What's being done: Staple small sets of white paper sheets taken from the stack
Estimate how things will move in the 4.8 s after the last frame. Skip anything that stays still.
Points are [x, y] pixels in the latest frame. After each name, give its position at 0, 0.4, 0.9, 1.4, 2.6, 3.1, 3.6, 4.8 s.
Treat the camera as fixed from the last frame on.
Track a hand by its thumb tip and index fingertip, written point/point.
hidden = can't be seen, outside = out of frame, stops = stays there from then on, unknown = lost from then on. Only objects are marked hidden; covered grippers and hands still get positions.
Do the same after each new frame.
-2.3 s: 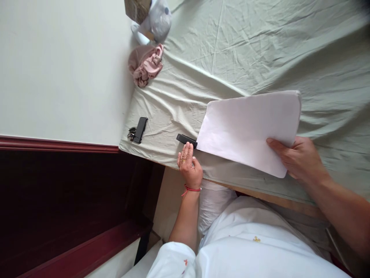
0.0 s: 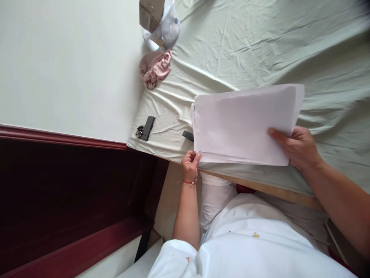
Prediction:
left hand: [199, 153]/[197, 155] [196, 152]/[197, 158] [199, 153]/[197, 160] [193, 153]/[195, 163] [197, 155]/[196, 159] [197, 155]/[196, 159] [195, 152]/[193, 163] [198, 154]/[196, 153]
right hand: [268, 130]/[268, 131] [270, 130]/[269, 131] [271, 129]/[269, 129] [271, 129]/[270, 130] [269, 130]/[269, 131] [269, 130]/[268, 131] [268, 131]/[268, 131] [268, 145]/[270, 138]

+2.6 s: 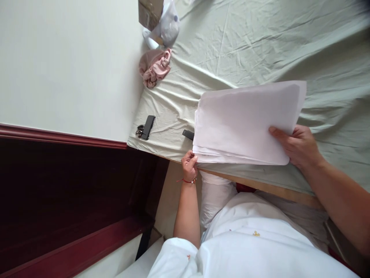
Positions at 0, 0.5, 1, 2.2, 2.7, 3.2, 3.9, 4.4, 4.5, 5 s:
stack of white paper sheets: [246, 125] [245, 127] [244, 127] [243, 128] [260, 153] [246, 125] [253, 134] [255, 140] [254, 138] [258, 121]
left hand: [196, 154]/[196, 158] [196, 154]/[195, 158] [194, 151]/[192, 162] [198, 153]/[195, 152] [202, 152]/[200, 141] [208, 152]/[202, 146] [209, 156]/[204, 149] [212, 160]/[207, 156] [212, 159]/[208, 153] [206, 150]/[206, 149]
right hand: [269, 128]/[269, 129] [268, 129]/[268, 130] [268, 130]/[268, 130] [267, 143]/[269, 137] [277, 143]/[265, 138] [274, 141]/[279, 139] [270, 144]/[274, 135] unknown

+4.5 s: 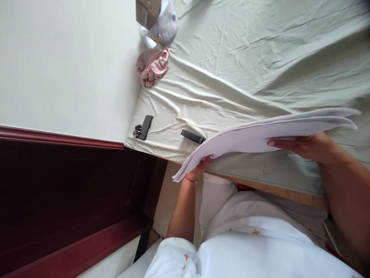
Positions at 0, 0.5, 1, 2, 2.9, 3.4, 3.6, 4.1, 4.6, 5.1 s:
stack of white paper sheets: [254, 137] [258, 120] [255, 121] [250, 124] [250, 123] [250, 124] [250, 124] [256, 116] [233, 144] [236, 139]
left hand: [212, 158]/[207, 152] [206, 150]/[206, 149] [206, 146]/[203, 151] [189, 148]/[190, 147] [199, 151]/[197, 136] [200, 150]/[198, 136] [199, 152]/[199, 137] [202, 150]/[194, 135] [178, 155]/[191, 150] [195, 151]/[196, 148]
right hand: [269, 144]/[270, 137] [276, 128]/[278, 125] [272, 131]/[276, 131] [266, 134]/[267, 135] [263, 135]/[264, 137] [263, 136]/[264, 137] [262, 135]/[264, 136] [269, 131]/[271, 132] [255, 145]/[260, 151] [257, 145]/[259, 147]

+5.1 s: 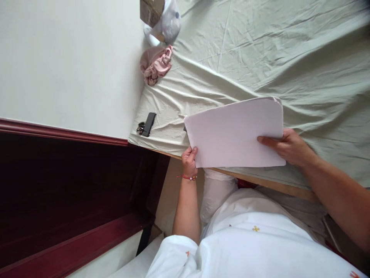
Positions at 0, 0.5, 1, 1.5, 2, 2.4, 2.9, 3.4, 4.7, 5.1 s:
stack of white paper sheets: [237, 136] [237, 134] [239, 127] [244, 121] [246, 118] [246, 117] [247, 117] [244, 122] [248, 112] [247, 118]
left hand: [197, 147]/[198, 145] [196, 146]/[198, 144] [197, 147]/[197, 149] [196, 148]/[196, 151] [196, 148]/[196, 153] [194, 148]/[195, 155] [194, 148]/[195, 154] [195, 147]/[196, 148] [198, 147]/[191, 148] [197, 143]/[192, 135]
right hand: [257, 142]/[260, 143] [262, 133]/[260, 133] [265, 128]/[266, 130] [268, 125]/[268, 125] [268, 125]/[269, 125] [268, 126]/[269, 125] [268, 125]/[269, 125] [266, 127]/[267, 127] [278, 129]/[287, 116] [276, 132]/[278, 125]

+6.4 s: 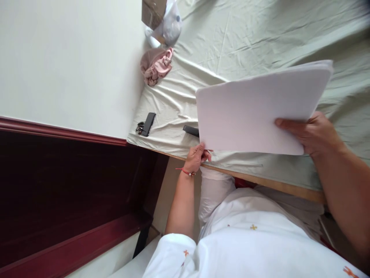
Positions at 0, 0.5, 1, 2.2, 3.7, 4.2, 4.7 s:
stack of white paper sheets: [257, 114] [254, 118] [254, 117] [250, 120] [242, 128] [246, 136] [240, 133]
left hand: [203, 142]/[209, 154] [206, 142]/[202, 149] [207, 142]/[203, 146] [195, 143]/[201, 133] [184, 138]/[193, 139] [201, 146]/[198, 145] [205, 147]/[204, 146]
right hand: [275, 122]/[279, 117] [272, 126]/[277, 123] [270, 126]/[275, 124] [264, 130]/[266, 132] [260, 134]/[263, 135] [266, 136]/[269, 131] unknown

